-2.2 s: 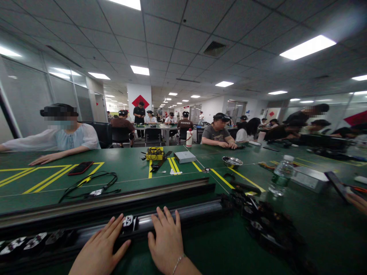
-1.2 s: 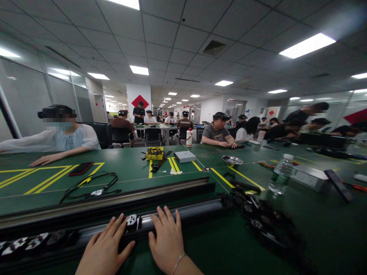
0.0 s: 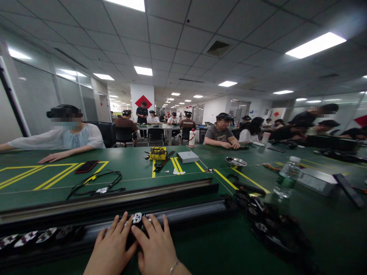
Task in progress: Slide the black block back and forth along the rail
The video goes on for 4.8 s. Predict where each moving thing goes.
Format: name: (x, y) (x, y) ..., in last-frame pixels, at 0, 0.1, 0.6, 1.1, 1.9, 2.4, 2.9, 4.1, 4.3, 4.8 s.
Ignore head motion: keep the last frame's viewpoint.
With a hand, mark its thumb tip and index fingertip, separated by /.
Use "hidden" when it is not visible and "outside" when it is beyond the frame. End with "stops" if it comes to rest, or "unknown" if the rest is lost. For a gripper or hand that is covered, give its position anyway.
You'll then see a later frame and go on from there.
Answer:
black slider block with silver top: (138, 220) (138, 220) (139, 220) (139, 219) (141, 219) (142, 219) (142, 220) (145, 219) stops
right hand: (134, 253)/(132, 227) (134, 251)/(132, 225) (133, 244)/(131, 221) (134, 241)/(131, 224) (135, 243)/(133, 223) (136, 244)/(136, 219) (134, 245)/(133, 221) (141, 240)/(138, 220) (139, 243)/(137, 220) (138, 242)/(138, 218)

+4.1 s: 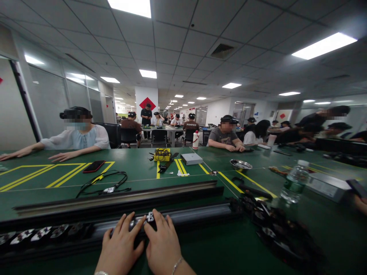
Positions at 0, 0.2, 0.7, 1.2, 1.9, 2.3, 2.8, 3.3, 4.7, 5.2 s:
black slider block with silver top: (150, 220) (150, 219) (150, 219) (150, 220) (152, 219) (153, 219) (154, 219) (154, 219) (159, 219) (159, 218)
right hand: (146, 240)/(144, 220) (144, 243)/(143, 220) (143, 242)/(143, 218) (144, 240)/(144, 219) (146, 238)/(146, 218) (148, 240)/(146, 218) (150, 238)/(147, 219) (150, 238)/(148, 221) (158, 221)/(158, 210) (158, 221)/(158, 210)

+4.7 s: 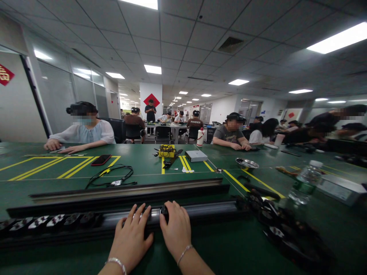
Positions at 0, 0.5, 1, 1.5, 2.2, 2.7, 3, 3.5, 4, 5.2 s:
black slider block with silver top: (165, 212) (166, 212) (167, 211) (167, 211) (169, 211) (169, 211) (170, 210) (170, 211) (171, 211) (175, 209)
right hand: (164, 215)/(165, 204) (165, 215)/(165, 205) (167, 214)/(166, 204) (168, 214)/(166, 204) (169, 215)/(168, 203) (170, 214)/(169, 203) (170, 215)/(168, 205) (171, 215)/(169, 205) (171, 214)/(169, 206) (172, 211)/(172, 204)

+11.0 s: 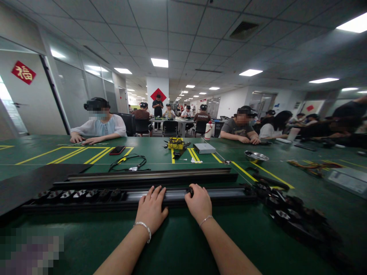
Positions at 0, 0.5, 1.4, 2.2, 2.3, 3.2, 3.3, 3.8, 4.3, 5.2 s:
left hand: (164, 207)/(166, 189) (164, 207)/(166, 189) (164, 207)/(166, 189) (186, 209)/(186, 190) (185, 209)/(185, 191) (181, 207)/(184, 191) stops

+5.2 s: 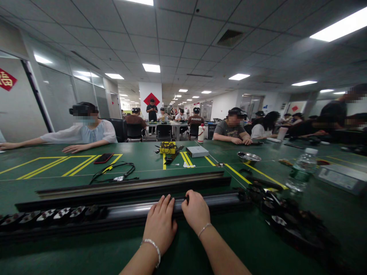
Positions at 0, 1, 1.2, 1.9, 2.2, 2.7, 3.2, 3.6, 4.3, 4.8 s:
black slider block with silver top: (188, 200) (189, 200) (189, 200) (191, 200) (191, 200) (192, 200) (193, 199) stops
right hand: (188, 201)/(185, 199) (189, 200)/(186, 197) (189, 200)/(186, 197) (190, 200)/(189, 194) (191, 200)/(188, 199) (192, 200)/(189, 198) (193, 200)/(191, 194) (194, 200)/(193, 197) stops

